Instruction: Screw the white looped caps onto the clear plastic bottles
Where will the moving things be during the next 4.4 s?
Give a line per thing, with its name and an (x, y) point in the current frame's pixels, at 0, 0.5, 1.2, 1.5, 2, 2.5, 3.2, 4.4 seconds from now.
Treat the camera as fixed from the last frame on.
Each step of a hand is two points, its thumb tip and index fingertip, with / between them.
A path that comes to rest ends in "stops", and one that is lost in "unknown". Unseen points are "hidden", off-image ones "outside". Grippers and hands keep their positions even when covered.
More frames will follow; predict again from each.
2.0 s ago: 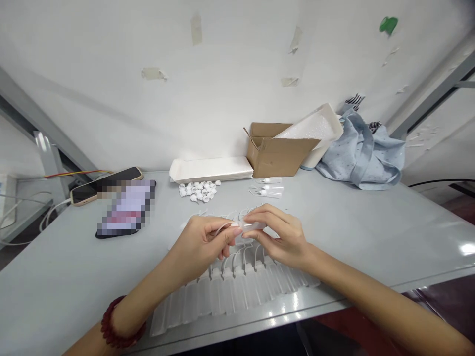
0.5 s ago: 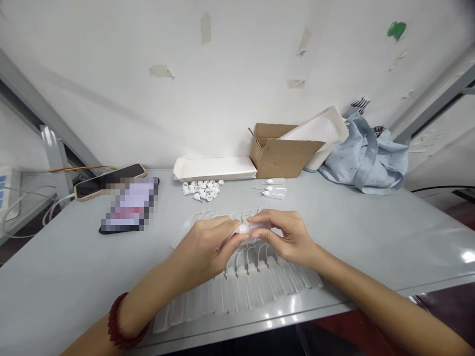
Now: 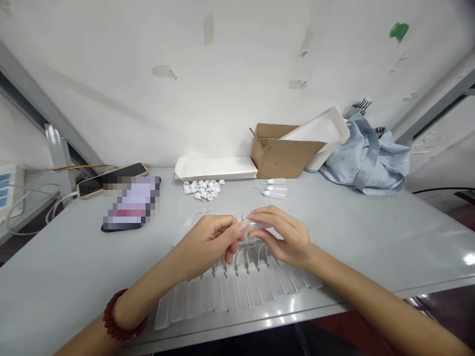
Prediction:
clear plastic bottle: (257, 226) (259, 228) (255, 232) (275, 198) (279, 196) (277, 190) stops
white looped cap: (242, 227) (244, 229) (240, 231) (262, 196) (267, 195) (266, 190) stops
white looped cap: hidden hidden hidden hidden hidden hidden (191, 203) (219, 208)
left hand: (247, 223)/(240, 248) (247, 232)/(232, 259) (247, 233)/(237, 258) (203, 193)/(205, 200) (196, 201)/(204, 200) (189, 204)/(199, 203) (186, 203)/(186, 194) (224, 211)/(225, 206)
right hand: (253, 233)/(247, 222) (253, 232)/(249, 227) (251, 227)/(248, 233) (265, 198)/(265, 201) (271, 198)/(272, 198) (271, 191)/(272, 187) (269, 193)/(269, 193) (266, 216)/(272, 220)

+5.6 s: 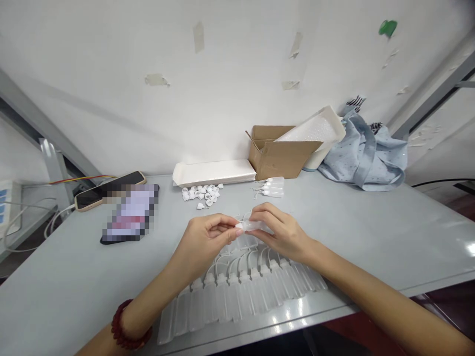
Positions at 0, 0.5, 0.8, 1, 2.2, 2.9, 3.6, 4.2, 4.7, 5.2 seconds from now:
white looped cap: (239, 226) (241, 229) (242, 227) (239, 229) (241, 233) (239, 232) (239, 231) (242, 233) (238, 231) (239, 237)
left hand: (243, 229)/(241, 229) (241, 234)/(242, 233) (242, 228)/(242, 229) (242, 228)/(236, 216) (240, 236)/(244, 240) (241, 231)/(243, 242) (241, 234)/(235, 257) (240, 236)/(240, 247) (241, 232)/(240, 252) (241, 239)/(227, 260)
right hand: (251, 228)/(250, 224) (249, 235)/(248, 226) (249, 234)/(250, 224) (251, 233)/(249, 226) (248, 241)/(248, 231) (247, 239)/(247, 228) (254, 231)/(247, 232) (251, 223)/(257, 238) (251, 233)/(241, 225) (248, 234)/(247, 242)

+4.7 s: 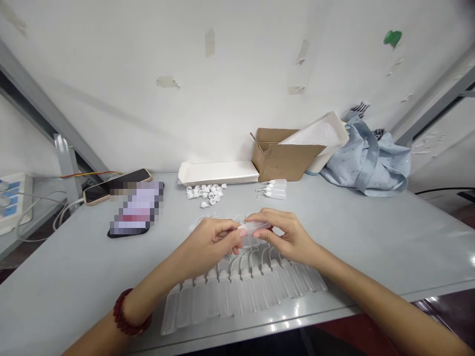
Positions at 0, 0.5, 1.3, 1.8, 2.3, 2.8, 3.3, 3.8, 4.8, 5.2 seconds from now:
clear plastic bottle: (257, 227) (258, 231) (283, 184) (282, 185) (278, 184) stops
white looped cap: (242, 228) (243, 234) (273, 182) (269, 184) stops
clear plastic bottle: hidden hidden (260, 231) (260, 231) (260, 233) (262, 229) (263, 227) (263, 247) (256, 230) (255, 224)
white looped cap: hidden hidden (205, 204) (204, 208) (212, 210) (222, 212) (234, 219) (247, 232) (239, 224) (240, 226)
left hand: (245, 231)/(242, 250) (244, 237)/(230, 257) (201, 206)/(208, 204) (200, 209)/(207, 207) (211, 208)/(213, 200) (220, 214)/(227, 210) (237, 222)/(237, 217) (250, 234)/(252, 228) (243, 225)/(241, 224) (244, 227)/(241, 225)
right hand: (253, 232)/(244, 224) (251, 232)/(250, 240) (282, 184)/(277, 181) (281, 187)/(279, 184) (262, 229)/(275, 235) (261, 229)/(271, 233) (261, 228)/(266, 231) (263, 244)/(265, 251) (257, 217)/(250, 224) (262, 221)/(252, 224)

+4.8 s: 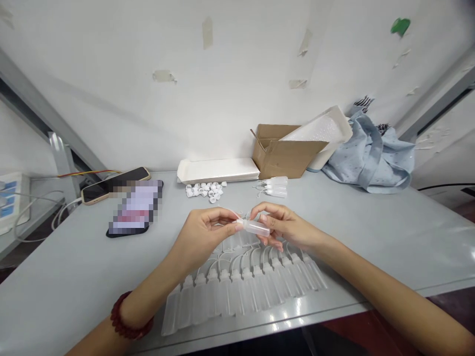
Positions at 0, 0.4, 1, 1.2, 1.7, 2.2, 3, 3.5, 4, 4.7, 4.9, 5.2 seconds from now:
left hand: (244, 224)/(241, 222) (245, 226)/(242, 223) (244, 225)/(241, 222) (245, 223)/(242, 221) (247, 226)/(242, 243) (248, 224)/(247, 244) (246, 234)/(249, 230) (248, 228)/(249, 231) (246, 222)/(246, 235) (247, 223)/(243, 249) (248, 231)/(237, 255) (244, 234)/(236, 250)
right hand: (259, 216)/(251, 223) (263, 220)/(253, 223) (257, 218)/(243, 221) (258, 217)/(244, 221) (260, 217)/(246, 222) (262, 215)/(248, 219) (258, 211)/(264, 231) (259, 216)/(262, 233) (257, 214)/(270, 234) (255, 223)/(249, 220) (256, 223)/(252, 228) (254, 219)/(257, 232)

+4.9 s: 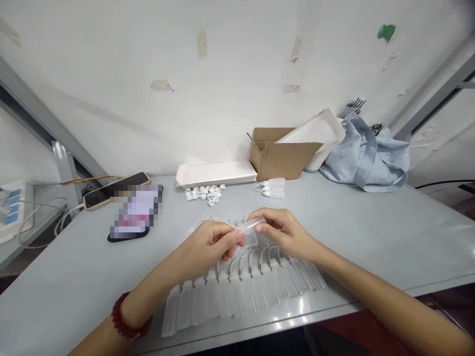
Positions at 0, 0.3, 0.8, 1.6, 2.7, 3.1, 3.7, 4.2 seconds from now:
clear plastic bottle: (254, 224) (253, 227) (253, 224) (254, 229) (253, 226) (252, 227) (273, 201) (277, 199)
white looped cap: (240, 230) (241, 232) (240, 230) (242, 234) (239, 231) (240, 230) (261, 203) (267, 199)
left hand: (244, 232)/(235, 256) (241, 235)/(234, 251) (245, 230)/(237, 253) (241, 237)/(233, 252) (240, 236)/(223, 254) (237, 235)/(231, 251) (201, 208)/(213, 203) (202, 207)/(214, 205)
right hand: (252, 224)/(249, 229) (251, 221)/(254, 233) (252, 224)/(246, 223) (254, 222)/(254, 235) (255, 222)/(250, 227) (252, 221)/(252, 231) (267, 200)/(272, 203) (277, 201)/(279, 197)

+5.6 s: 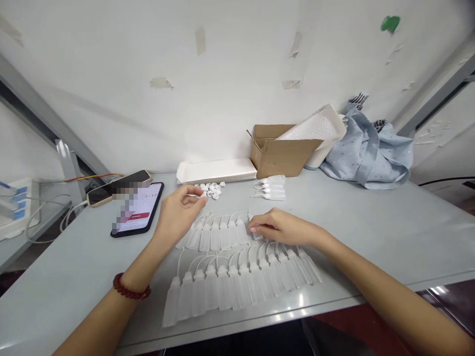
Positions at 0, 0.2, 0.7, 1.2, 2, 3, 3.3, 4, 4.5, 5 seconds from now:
clear plastic bottle: (255, 229) (256, 227) (259, 215) (248, 229) (249, 226) (248, 218) (249, 220) (251, 218) (250, 221) (249, 223)
white looped cap: (203, 196) (208, 196) (222, 207) (235, 220) (235, 223) (232, 219) (234, 222) (237, 224) stops
clear plastic bottle with looped cap: (171, 304) (171, 304) (155, 304) (157, 308) stops
left hand: (208, 198)/(203, 196) (213, 199)/(206, 196) (224, 208)/(222, 204) (237, 221)/(237, 220) (236, 224)/(238, 221) (238, 222)/(236, 229) (239, 225)/(235, 236) (237, 218)/(236, 239) (240, 229)/(229, 249) (237, 231)/(232, 241)
right hand: (254, 229)/(256, 240) (252, 230)/(256, 238) (258, 220)/(258, 224) (249, 235)/(255, 237) (251, 226)/(256, 225) (253, 216)/(250, 217) (250, 218)/(246, 223) (251, 221)/(247, 214) (250, 222)/(246, 220) (248, 219)/(249, 224)

